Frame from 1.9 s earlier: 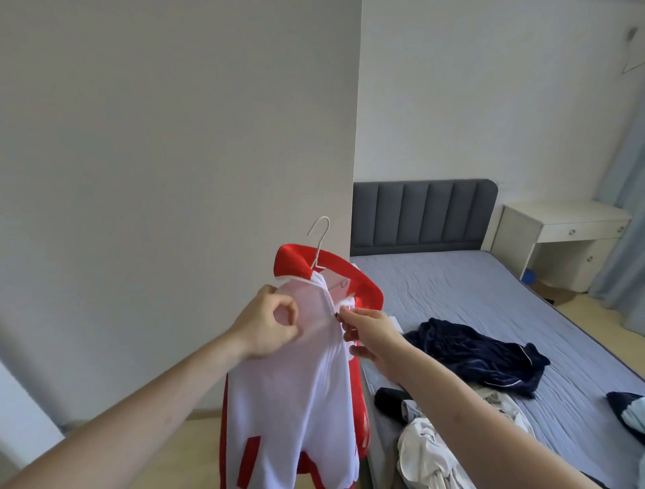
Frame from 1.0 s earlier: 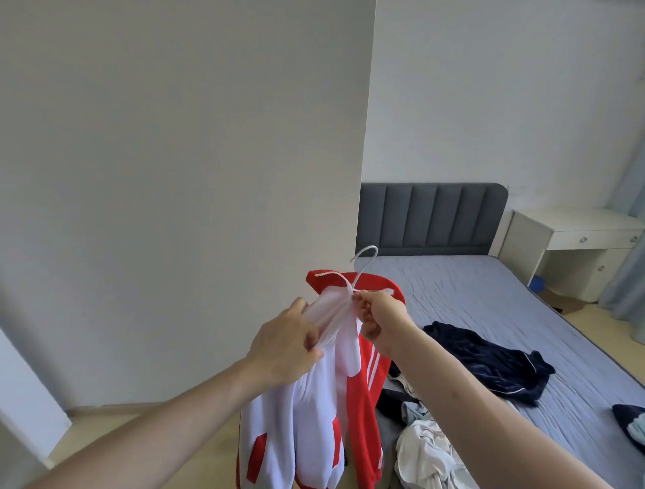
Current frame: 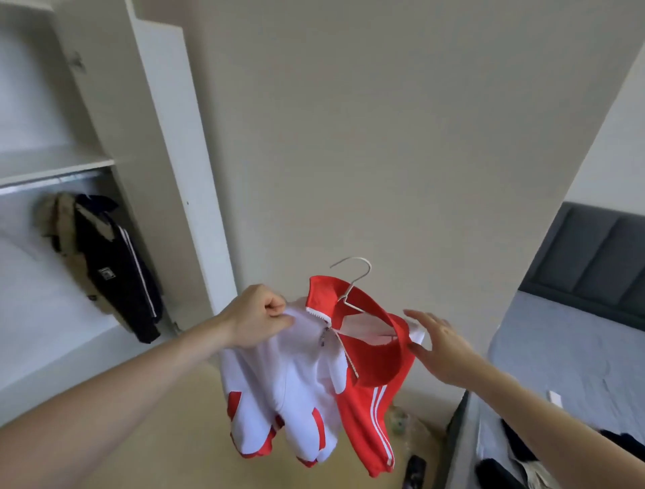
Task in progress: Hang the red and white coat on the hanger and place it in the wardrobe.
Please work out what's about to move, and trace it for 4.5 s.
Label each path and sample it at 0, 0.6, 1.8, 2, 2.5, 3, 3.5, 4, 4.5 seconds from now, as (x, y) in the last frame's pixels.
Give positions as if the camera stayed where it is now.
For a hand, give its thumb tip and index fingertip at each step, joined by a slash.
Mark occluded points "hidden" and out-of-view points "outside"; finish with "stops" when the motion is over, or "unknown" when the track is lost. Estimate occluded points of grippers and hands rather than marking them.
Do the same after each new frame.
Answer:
red and white jacket: (322, 373) (179, 343) (83, 266) (78, 260) (73, 257) (65, 255) (70, 260) stops
white wire hanger: (344, 300) (93, 261) (24, 195) (28, 188) (23, 187) hidden hidden hidden hidden
left hand: (284, 320)/(261, 308) (90, 287)/(73, 294) outside outside outside outside stops
right hand: (407, 341)/(404, 313) (202, 304)/(188, 310) (74, 235)/(66, 232) (73, 228)/(62, 225) (65, 223)/(56, 222) (59, 210)/(48, 203) (55, 209)/(56, 206) (63, 218)/(70, 212) (22, 235)/(26, 237)

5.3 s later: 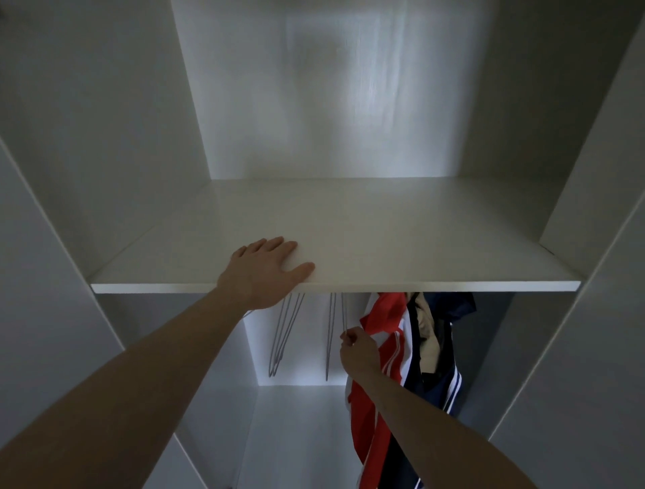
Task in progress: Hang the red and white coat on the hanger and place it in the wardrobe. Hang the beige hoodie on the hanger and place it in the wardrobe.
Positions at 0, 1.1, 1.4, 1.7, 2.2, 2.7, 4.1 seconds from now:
white wire hanger: (344, 323) outside outside hidden hidden hidden hidden
left hand: (308, 262)/(291, 239) (304, 277)/(298, 256) outside unknown
right hand: (351, 345)/(342, 342) outside unknown

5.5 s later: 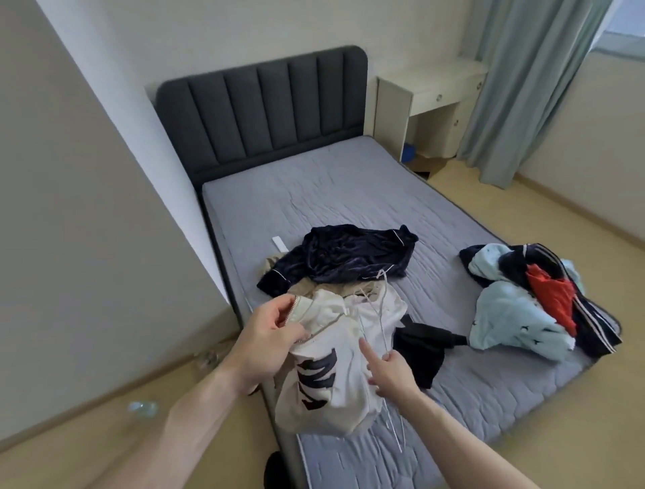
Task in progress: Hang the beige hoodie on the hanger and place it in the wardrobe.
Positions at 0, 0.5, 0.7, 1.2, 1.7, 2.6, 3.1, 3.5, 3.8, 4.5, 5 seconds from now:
white wire hanger: (387, 348) (384, 325) (380, 290) (219, 243) (206, 300) (156, 311) outside outside outside outside outside
beige lettered hoodie: (333, 363) (328, 398) (333, 405) (344, 421) outside outside outside outside outside outside outside
left hand: (308, 331)/(319, 315) (275, 396)/(278, 387) (257, 417)/(243, 430) (282, 414)/(280, 367) (117, 428)/(93, 455) outside outside outside outside outside outside
right hand: (359, 336)/(376, 366) (374, 345)/(378, 340) (377, 332)/(384, 322) (290, 344)/(286, 316) (277, 384)/(262, 376) (207, 355)/(182, 364) (23, 481)/outside outside outside outside outside

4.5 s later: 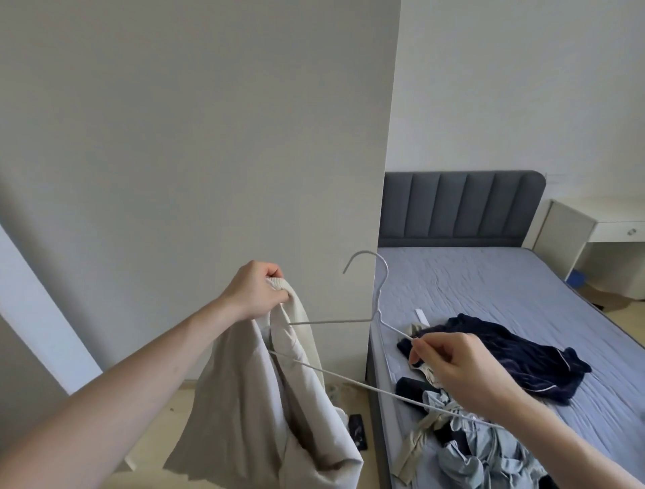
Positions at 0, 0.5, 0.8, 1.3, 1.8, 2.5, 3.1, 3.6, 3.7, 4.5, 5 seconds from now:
white wire hanger: (373, 343) (392, 333) (374, 331) (384, 319) (393, 308) (398, 260) (354, 257) (343, 240) (343, 213) (361, 214) (252, 235)
beige lettered hoodie: (267, 403) (294, 387) (314, 385) (328, 356) (338, 360) (313, 348) (337, 355) (365, 350) (367, 353) (365, 326) (280, 334)
left hand: (280, 296)/(274, 295) (289, 266)/(286, 262) (312, 263)/(310, 259) (387, 298)/(361, 296) (355, 264)/(349, 253) (348, 221)/(315, 233) (301, 231)/(271, 244) (303, 238)/(277, 260) (304, 233)/(280, 258) (315, 233)/(278, 256) (213, 258)/(166, 287)
right hand: (415, 341)/(416, 367) (431, 343)/(423, 370) (409, 349)/(403, 375) (402, 336)/(402, 373) (416, 324)/(422, 365) (368, 373)/(371, 364) (443, 295)/(441, 298) (427, 216)/(438, 240) (385, 254)/(403, 274) (426, 262)/(421, 242) (326, 269)/(340, 286)

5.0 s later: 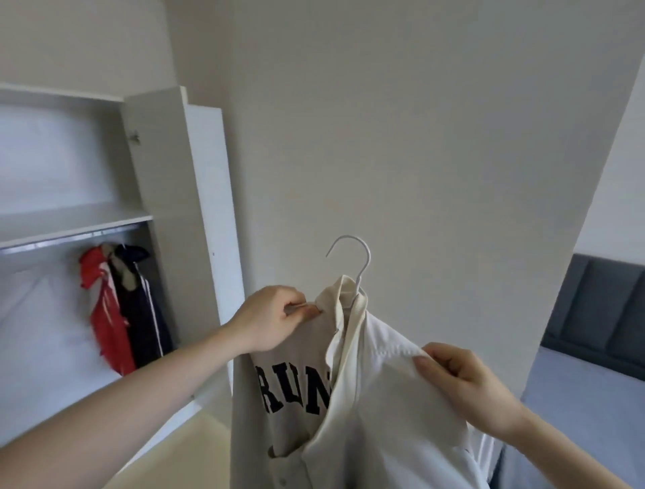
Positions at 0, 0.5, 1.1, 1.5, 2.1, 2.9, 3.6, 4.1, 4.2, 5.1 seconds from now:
white wire hanger: (356, 297) (175, 274) (57, 252) (59, 245) (68, 233) (50, 237) hidden hidden hidden hidden
beige lettered hoodie: (348, 398) (196, 357) (100, 332) (88, 313) (87, 290) (68, 293) (69, 284) (80, 291) (82, 293) (134, 392)
left hand: (319, 305)/(282, 315) (173, 299)/(169, 301) (51, 303)/(52, 294) (25, 281)/(24, 272) (18, 256)/(15, 249) outside (9, 232)/outside stops
right hand: (416, 357)/(427, 382) (249, 331)/(252, 347) (133, 306)/(129, 319) (114, 294)/(111, 304) (103, 277)/(104, 287) (87, 278)/(86, 286) (83, 263)/(83, 263) (84, 255)/(82, 259) (84, 255)/(82, 260) (74, 272)/(75, 262)

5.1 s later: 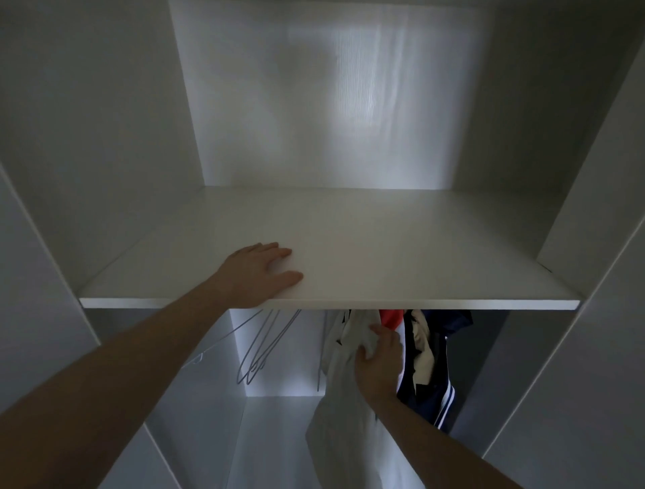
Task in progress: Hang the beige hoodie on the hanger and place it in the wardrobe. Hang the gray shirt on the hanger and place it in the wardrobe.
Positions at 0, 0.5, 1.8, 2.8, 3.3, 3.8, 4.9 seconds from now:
white wire hanger: (321, 351) (324, 337) (340, 470) hidden hidden hidden hidden
left hand: (298, 274)/(289, 248) (297, 273)/(289, 248) (309, 377)/(314, 375) unknown
right hand: (362, 350)/(371, 330) (319, 355)/(321, 352) outside unknown

